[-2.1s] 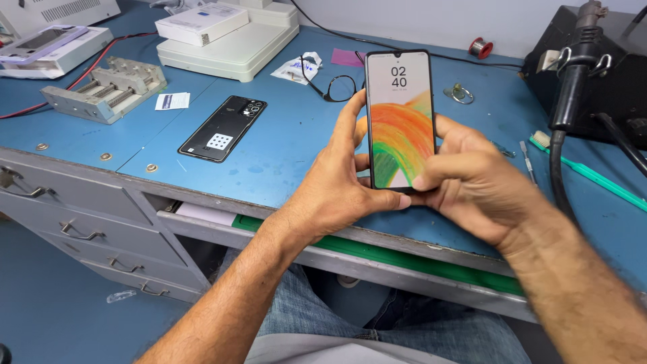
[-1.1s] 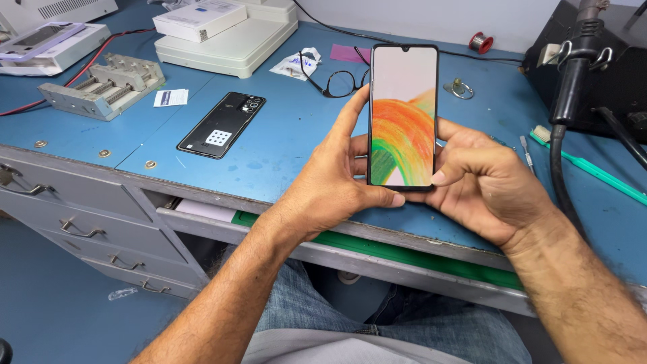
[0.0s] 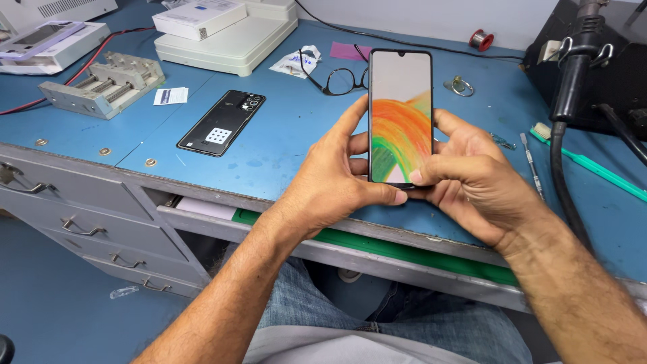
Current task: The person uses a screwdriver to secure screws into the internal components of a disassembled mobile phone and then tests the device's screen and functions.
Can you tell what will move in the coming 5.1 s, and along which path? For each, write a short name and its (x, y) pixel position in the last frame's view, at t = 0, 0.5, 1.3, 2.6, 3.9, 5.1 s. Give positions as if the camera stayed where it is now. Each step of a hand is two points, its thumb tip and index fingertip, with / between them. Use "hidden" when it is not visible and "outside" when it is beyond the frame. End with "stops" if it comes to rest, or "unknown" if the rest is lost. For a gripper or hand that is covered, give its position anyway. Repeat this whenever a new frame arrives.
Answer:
right hand: (417, 170)/(399, 112) (443, 111)/(399, 110) (419, 183)/(396, 117) (419, 148)/(396, 121) (405, 155)/(398, 120) (408, 155)/(396, 126)

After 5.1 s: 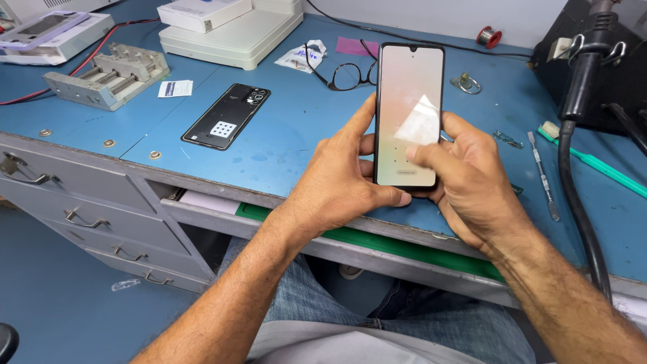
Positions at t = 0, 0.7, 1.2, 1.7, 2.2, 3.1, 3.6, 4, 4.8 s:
smartphone with back cover removed: (409, 116) (408, 119) (409, 120) (407, 118) (406, 119) (422, 89) stops
left hand: (405, 200)/(376, 87) (403, 202)/(378, 86) (410, 206)/(383, 89) (411, 204)/(387, 82) (409, 197)/(399, 90) (431, 186)/(418, 58) (425, 186)/(397, 48) (427, 192)/(397, 39) (424, 193)/(392, 37)
right hand: (414, 150)/(402, 121) (443, 160)/(404, 119) (445, 128)/(399, 114) (428, 180)/(404, 111) (439, 171)/(398, 116) (444, 154)/(407, 96) (463, 158)/(416, 91) (455, 158)/(406, 84) (466, 159)/(408, 80)

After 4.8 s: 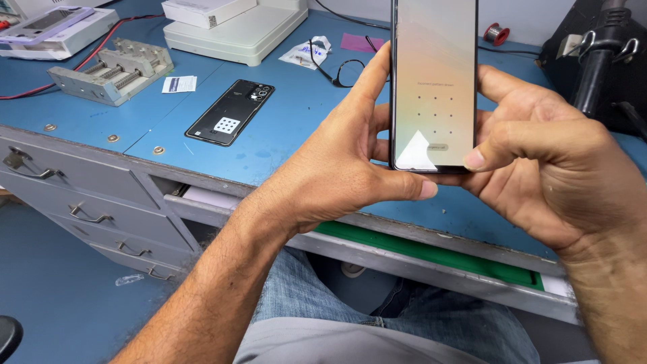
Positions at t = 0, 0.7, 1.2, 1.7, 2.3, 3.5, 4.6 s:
smartphone with back cover removed: (434, 81) (422, 97) (423, 97) (422, 98) (421, 101) (407, 107) (412, 102)
left hand: (430, 190)/(401, 33) (415, 190)/(398, 63) (408, 186)/(386, 73) (409, 190)/(385, 74) (410, 191)/(385, 75) (399, 191)/(383, 74) (403, 192)/(371, 45)
right hand: (474, 156)/(416, 76) (455, 159)/(409, 90) (445, 173)/(424, 96) (443, 178)/(421, 94) (431, 173)/(418, 99) (440, 92)/(462, 69) (426, 85)/(444, 36)

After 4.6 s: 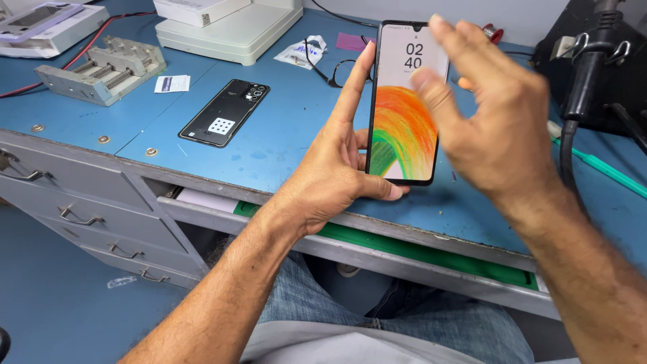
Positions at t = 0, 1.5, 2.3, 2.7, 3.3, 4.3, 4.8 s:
left hand: (399, 193)/(366, 45) (394, 195)/(373, 55) (397, 188)/(360, 53) (398, 189)/(359, 56) (399, 188)/(360, 54) (398, 189)/(363, 61) (397, 192)/(362, 63)
right hand: (421, 86)/(439, 36) (384, 105)/(399, 65) (447, 126)/(444, 129) (436, 123)/(439, 92) (439, 126)/(439, 93) (442, 123)/(440, 95) (433, 115)/(426, 82)

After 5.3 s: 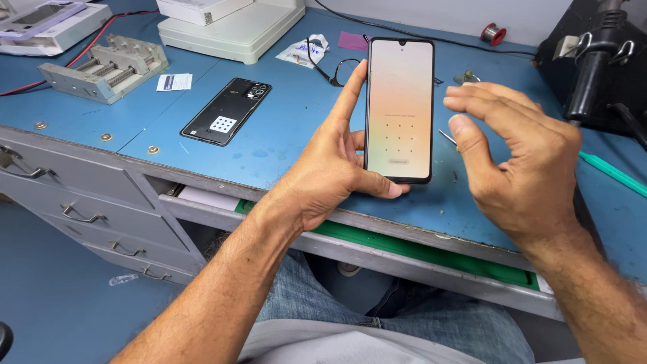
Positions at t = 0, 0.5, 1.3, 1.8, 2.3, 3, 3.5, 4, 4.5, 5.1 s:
left hand: (396, 189)/(363, 63) (395, 192)/(366, 57) (399, 186)/(364, 56) (399, 187)/(363, 58) (396, 186)/(361, 59) (396, 184)/(361, 60) (396, 185)/(360, 60) (394, 188)/(367, 79) (392, 187)/(373, 79) (383, 137)/(382, 81)
right hand: (459, 121)/(453, 103) (419, 94)/(427, 74) (408, 182)/(393, 159) (437, 151)/(429, 130) (405, 174)/(391, 148) (425, 180)/(416, 158) (418, 193)/(407, 165) (455, 162)/(447, 138) (437, 126)/(421, 113) (419, 176)/(404, 115)

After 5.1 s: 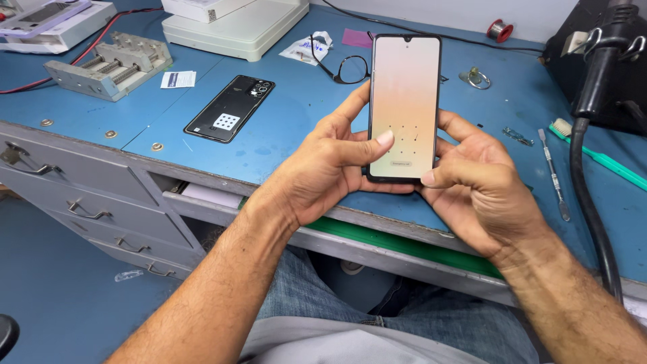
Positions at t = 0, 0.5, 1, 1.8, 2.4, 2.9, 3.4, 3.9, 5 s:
smartphone with back cover removed: (404, 108) (375, 103) (373, 109) (392, 100) (377, 106) (377, 122) (393, 120) (403, 119) (397, 143)
left hand: (388, 135)/(386, 78) (374, 53)/(408, 84) (329, 55)/(400, 77) (323, 42)/(416, 72) (328, 43)/(408, 69) (336, 55)/(406, 94) (364, 47)/(426, 92) (377, 45)/(449, 82) (376, 54)/(452, 117)
right hand: (424, 175)/(409, 113) (419, 134)/(388, 102) (430, 121)/(433, 103) (433, 125)/(391, 108) (439, 118)/(412, 133) (467, 134)/(452, 153) (456, 140)/(469, 128) (463, 112)/(466, 91) (434, 29)/(409, 31)

